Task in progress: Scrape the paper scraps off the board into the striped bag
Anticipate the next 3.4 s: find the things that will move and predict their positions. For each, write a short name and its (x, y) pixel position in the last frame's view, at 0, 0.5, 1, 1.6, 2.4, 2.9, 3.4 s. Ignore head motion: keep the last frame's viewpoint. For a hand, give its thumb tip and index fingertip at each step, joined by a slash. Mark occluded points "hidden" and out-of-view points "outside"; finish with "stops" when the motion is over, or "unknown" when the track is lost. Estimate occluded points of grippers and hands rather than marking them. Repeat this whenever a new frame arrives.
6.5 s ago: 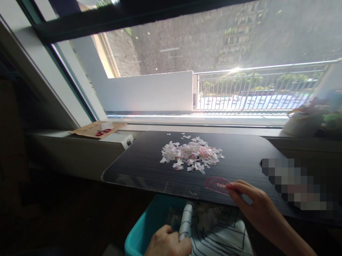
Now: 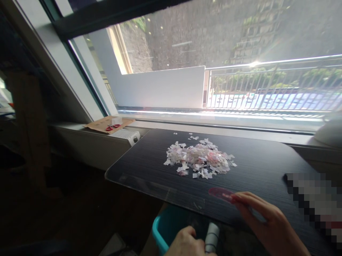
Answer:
pink transparent protractor: (222, 194) (221, 183) (220, 181) (222, 197) (225, 209) (225, 204) (225, 190)
white striped bag: (224, 240) (225, 241) (225, 242) (226, 246) (217, 243) (212, 241) (217, 240)
teal plastic bin: (172, 228) (172, 228) (172, 228) (174, 227) (159, 227) (149, 226) (157, 224)
small white paper scrap: hidden (209, 190) (209, 190) (210, 202) (212, 215) hidden hidden
right hand: (236, 205)/(230, 202) (232, 191)/(227, 190) (231, 190)/(227, 189) (235, 204)/(230, 202) (238, 219)/(236, 221) (238, 211)/(234, 212) (236, 200)/(231, 198)

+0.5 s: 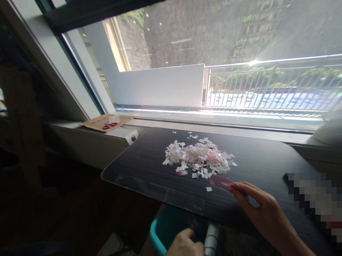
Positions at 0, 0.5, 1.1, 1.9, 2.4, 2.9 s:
pink transparent protractor: (222, 183) (221, 182) (223, 198) (226, 211) (225, 206) (225, 191)
white striped bag: (225, 242) (225, 243) (227, 247) (218, 245) (212, 243) (217, 241)
teal plastic bin: (171, 229) (171, 229) (173, 229) (158, 228) (147, 228) (156, 225)
small white paper scrap: (209, 189) (209, 189) (211, 203) (212, 217) hidden hidden
right hand: (233, 192)/(228, 190) (232, 190)/(227, 189) (236, 205)/(231, 203) (240, 221)/(237, 223) (239, 213)/(235, 213) (237, 201)/(232, 199)

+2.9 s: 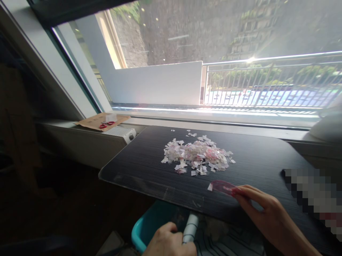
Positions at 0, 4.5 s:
pink transparent protractor: (224, 188) (216, 190)
teal plastic bin: (155, 223) (162, 228)
left hand: (186, 250)/(183, 255) outside
right hand: (235, 197)/(230, 195) (226, 199)/(223, 198)

